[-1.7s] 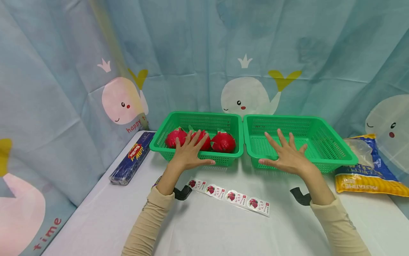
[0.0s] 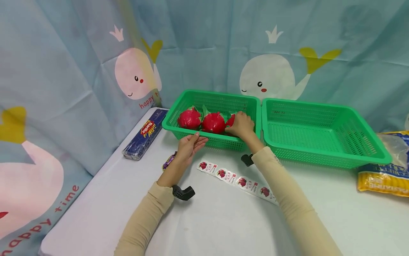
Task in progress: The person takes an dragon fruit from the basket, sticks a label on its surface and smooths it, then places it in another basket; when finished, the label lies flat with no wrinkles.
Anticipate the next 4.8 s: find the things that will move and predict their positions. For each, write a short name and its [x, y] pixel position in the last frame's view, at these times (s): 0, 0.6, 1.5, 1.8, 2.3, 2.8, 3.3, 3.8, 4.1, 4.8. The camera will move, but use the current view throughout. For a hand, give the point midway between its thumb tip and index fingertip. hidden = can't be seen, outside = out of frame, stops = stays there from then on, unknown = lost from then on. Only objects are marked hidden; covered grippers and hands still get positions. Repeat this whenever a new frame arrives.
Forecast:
red dragon fruit: [234, 122] [242, 111] [231, 182] [236, 181] [239, 179] stops
white label backing strip: [238, 181] [238, 181] [238, 181] [238, 181] [238, 181] [270, 197] [264, 179] [266, 180] [265, 177] [251, 148]
dragon fruit sticker label: [207, 167] [207, 167] [207, 167] [207, 167] [207, 167] [207, 166] [205, 167] [203, 163] [201, 162] [221, 140]
dragon fruit sticker label: [226, 175] [226, 175] hidden hidden hidden hidden hidden hidden hidden [243, 146]
left hand: [196, 134] [196, 134] [196, 133] [197, 133] [199, 138] [200, 158] [199, 160] [227, 165] [231, 175] [213, 141]
right hand: [228, 124] [237, 108] [228, 182] [235, 177] [260, 180] [257, 190] [256, 183] [257, 182] [258, 177] [278, 154]

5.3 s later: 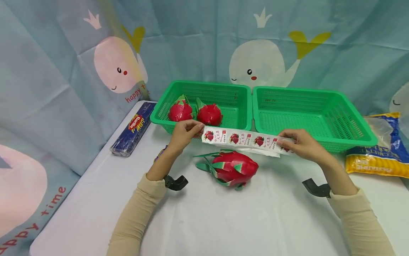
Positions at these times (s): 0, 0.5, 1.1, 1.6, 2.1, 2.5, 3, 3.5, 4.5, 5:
white label backing strip: [245, 140] [247, 145] [248, 149] [246, 146] [234, 147] stops
dragon fruit sticker label: [213, 135] [215, 138] [236, 149] [241, 147] [257, 134] [250, 139] [238, 134] [239, 140] [239, 156] [236, 163]
dragon fruit sticker label: [239, 139] [240, 143] hidden hidden [224, 146] stops
left hand: [200, 126] [205, 131] [227, 142] [220, 139] [193, 139] [209, 134] [227, 132] [224, 139] [225, 153] [229, 165]
right hand: [274, 144] [275, 146] [230, 145] [237, 142] [258, 127] [247, 131] [247, 125] [246, 139] [245, 154] [240, 162]

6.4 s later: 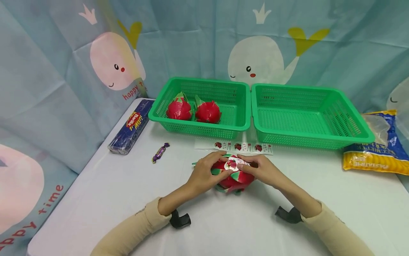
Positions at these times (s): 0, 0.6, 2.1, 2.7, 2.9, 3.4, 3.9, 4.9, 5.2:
red dragon fruit: [233, 174] [232, 173] [329, 105] [325, 122] [324, 122] [328, 124] stops
red dragon fruit: [208, 112] [208, 112] [208, 112] [208, 112] [208, 112] [208, 112] [207, 112] [223, 95] [243, 128]
dragon fruit sticker label: [235, 164] [235, 164] [340, 102] [328, 116] [328, 116] [336, 120] stops
left hand: [227, 167] [201, 135] [187, 125] [188, 124] [188, 124] [188, 124] [178, 123] stops
right hand: [234, 162] [225, 162] [331, 96] [328, 118] [325, 113] [254, 99] [207, 105] [224, 91] [245, 126]

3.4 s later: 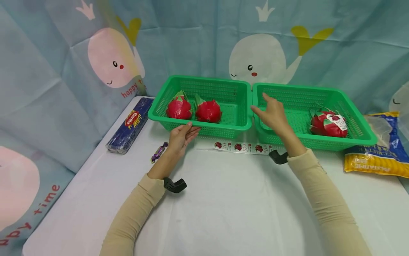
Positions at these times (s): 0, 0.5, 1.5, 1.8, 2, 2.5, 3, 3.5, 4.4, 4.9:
red dragon fruit: [208, 112] [208, 112] [224, 95] [245, 129] [246, 170] [238, 184] stops
white label backing strip: [234, 147] [234, 147] [234, 147] [234, 147] [234, 147] [234, 147] [234, 147] [240, 151] [241, 155] [251, 153]
dragon fruit sticker label: [222, 146] [222, 146] [222, 146] [222, 146] [222, 146] [222, 146] [222, 146] [225, 148] [228, 153] [241, 152]
left hand: [188, 123] [178, 122] [177, 122] [177, 123] [177, 123] [176, 125] [176, 124] [189, 135] [213, 146] [225, 142]
right hand: [255, 98] [208, 104] [226, 91] [247, 126] [247, 166] [238, 182] [251, 151] [247, 152] [252, 155] [234, 147]

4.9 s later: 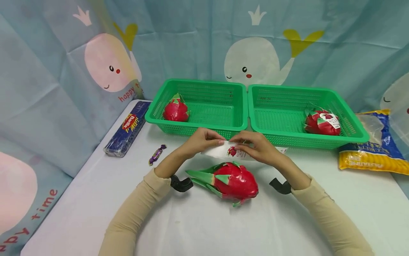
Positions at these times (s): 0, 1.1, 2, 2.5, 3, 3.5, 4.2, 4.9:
white label backing strip: [242, 151] [233, 151] [235, 155] stops
dragon fruit sticker label: [236, 151] [241, 146] [239, 148] [243, 164] [248, 183] stops
left hand: [221, 143] [209, 143] [229, 144] [234, 164] [234, 184] [232, 183] [235, 187] [234, 187]
right hand: [229, 147] [239, 140] [249, 140] [252, 161] [250, 174] [246, 170] [252, 176] [250, 180]

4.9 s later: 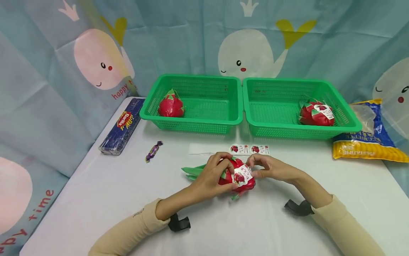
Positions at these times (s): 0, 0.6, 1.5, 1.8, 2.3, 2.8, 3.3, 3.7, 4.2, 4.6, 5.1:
red dragon fruit: [233, 176] [231, 176] [231, 176] [235, 166] [280, 104] [284, 114] stops
red dragon fruit: [171, 106] [171, 106] [171, 106] [171, 106] [171, 106] [171, 106] [171, 106] [171, 106] [170, 107] [178, 107] [187, 108]
dragon fruit sticker label: [242, 176] [242, 176] [240, 182] [246, 172] [289, 113] [286, 119] [288, 116] stops
left hand: [230, 181] [216, 159] [178, 121] [179, 122] [179, 122] [179, 122] [180, 123] [176, 113] [162, 103] [171, 104] [182, 108]
right hand: [246, 173] [248, 172] [218, 170] [225, 158] [282, 92] [282, 102] [290, 101] [317, 131] stops

